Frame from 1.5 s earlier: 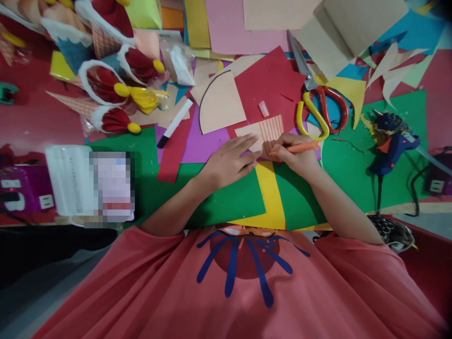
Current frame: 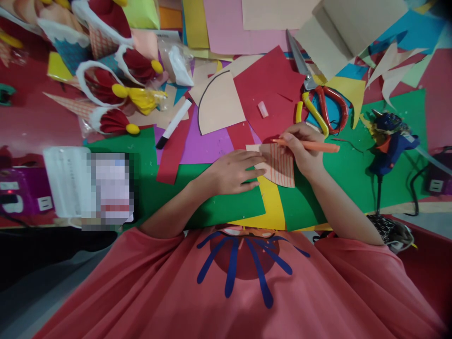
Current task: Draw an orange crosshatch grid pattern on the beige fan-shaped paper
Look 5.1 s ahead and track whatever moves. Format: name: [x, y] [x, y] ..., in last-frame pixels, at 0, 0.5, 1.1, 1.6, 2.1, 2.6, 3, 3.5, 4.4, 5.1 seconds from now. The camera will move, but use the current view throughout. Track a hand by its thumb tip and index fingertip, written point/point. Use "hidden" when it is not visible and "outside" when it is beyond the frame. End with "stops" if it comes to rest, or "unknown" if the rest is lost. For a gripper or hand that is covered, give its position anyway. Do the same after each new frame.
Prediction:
orange marker pen: [308, 145] [297, 145] [297, 145] [303, 148] [296, 147] [294, 148] [303, 147] [295, 148] stops
beige fan-shaped paper with orange lines: [277, 163] [277, 163] [276, 163] [277, 162] [275, 154] [275, 154] [273, 150] [272, 146] [268, 135] [268, 135]
left hand: [259, 182]/[264, 172] [259, 181]/[264, 172] [259, 182]/[265, 172] [259, 179]/[263, 168] [258, 172]/[263, 160] [259, 172]/[262, 161] [257, 170]/[261, 159] [256, 167]/[261, 156] stops
right hand: [284, 133]/[282, 141] [275, 138]/[277, 146] [275, 139]/[277, 148] [281, 138]/[281, 148] [273, 140]/[271, 145] [271, 143]/[274, 151] [279, 139]/[280, 148] [272, 142]/[274, 149] [273, 141]/[276, 150] [271, 145]/[277, 153]

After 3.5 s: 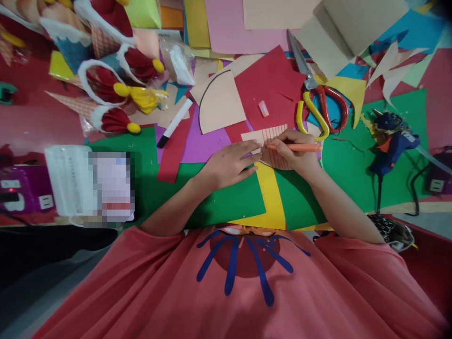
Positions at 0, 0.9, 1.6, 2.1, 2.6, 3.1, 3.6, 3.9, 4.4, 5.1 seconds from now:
orange marker pen: [295, 147] [297, 147] [295, 147] [295, 148] [306, 144] [296, 142] stops
beige fan-shaped paper with orange lines: [273, 145] [269, 134] [269, 134] [269, 134] [276, 149] [279, 156] [279, 156] [279, 156] [279, 156] [276, 150]
right hand: [272, 141]/[274, 148] [273, 140]/[276, 150] [271, 144]/[277, 153] [271, 148]/[280, 156] [283, 135]/[283, 145] [274, 135]/[275, 141] [274, 137]/[273, 144] [274, 135]/[273, 143] [271, 140]/[278, 151] [274, 137]/[273, 145]

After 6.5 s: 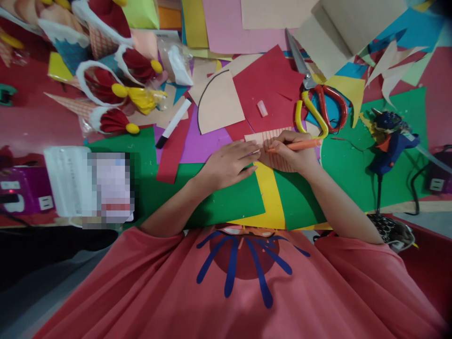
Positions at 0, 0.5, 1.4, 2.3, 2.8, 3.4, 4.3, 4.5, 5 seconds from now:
beige fan-shaped paper with orange lines: [276, 149] [276, 147] [276, 145] [282, 160] [282, 160] [282, 160] [280, 154] stops
left hand: [256, 166]/[261, 155] [255, 166]/[261, 155] [256, 166]/[261, 155] [258, 175]/[266, 164] [259, 173]/[264, 161] [259, 173]/[264, 160] [255, 168]/[262, 154] [256, 165]/[260, 154] [256, 165]/[260, 156]
right hand: [271, 142]/[277, 152] [268, 148]/[277, 158] [269, 153]/[280, 163] [275, 137]/[272, 143] [272, 139]/[269, 144] [272, 139]/[268, 145] [274, 140]/[271, 143] [271, 142]/[268, 146] [269, 145]/[272, 153]

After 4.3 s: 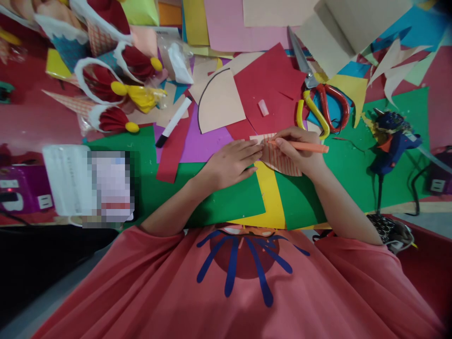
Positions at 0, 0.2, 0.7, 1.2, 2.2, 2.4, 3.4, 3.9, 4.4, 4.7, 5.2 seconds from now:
orange marker pen: [299, 145] [296, 146] [298, 146] [296, 146] [294, 149] [294, 150] [316, 145] [300, 146] stops
beige fan-shaped paper with orange lines: [281, 153] [281, 153] [281, 153] [279, 144] [279, 142] [279, 142] [285, 160] stops
left hand: [256, 168]/[262, 154] [256, 165]/[261, 153] [256, 164]/[261, 155] [255, 163]/[261, 153] [255, 161]/[261, 153] [255, 162]/[261, 153] [259, 175]/[262, 165] [260, 173]/[264, 160] stops
right hand: [275, 139]/[272, 143] [272, 141]/[269, 146] [270, 145]/[273, 152] [271, 141]/[271, 147] [269, 149]/[273, 157] [269, 151]/[274, 159] [286, 137]/[282, 143] [277, 140]/[276, 147] [276, 140]/[275, 146] [273, 145]/[274, 152] [275, 148]/[277, 156]

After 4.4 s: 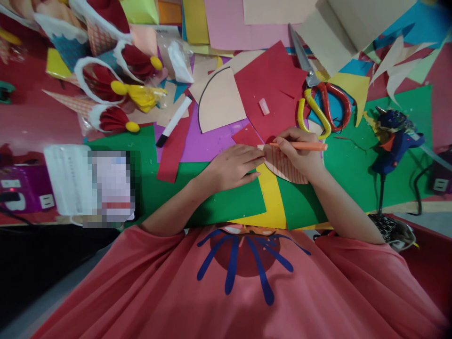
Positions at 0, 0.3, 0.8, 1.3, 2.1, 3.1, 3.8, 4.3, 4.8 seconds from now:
beige fan-shaped paper with orange lines: [287, 162] [287, 162] [287, 162] [285, 159] [284, 154] [284, 153] [285, 155] stops
right hand: [276, 139]/[275, 145] [274, 145]/[275, 152] [276, 147]/[277, 155] [275, 142]/[275, 150] [272, 144]/[274, 151] [271, 149]/[276, 159] [282, 136]/[283, 145] [273, 139]/[272, 143] [273, 138]/[273, 145]

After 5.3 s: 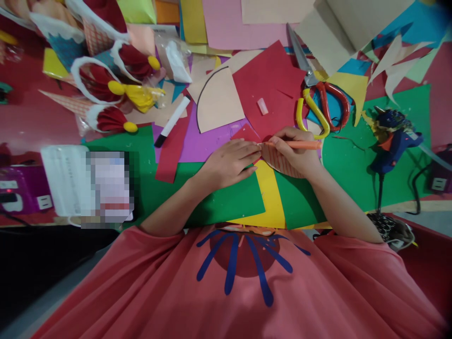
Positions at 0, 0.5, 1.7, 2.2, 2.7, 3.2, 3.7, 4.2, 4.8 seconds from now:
right hand: [272, 138]/[271, 147] [269, 144]/[272, 152] [270, 145]/[274, 154] [270, 150]/[274, 159] [273, 138]/[276, 147] [272, 139]/[265, 141] [271, 141]/[265, 146] [271, 139]/[266, 143] [272, 138]/[266, 142]

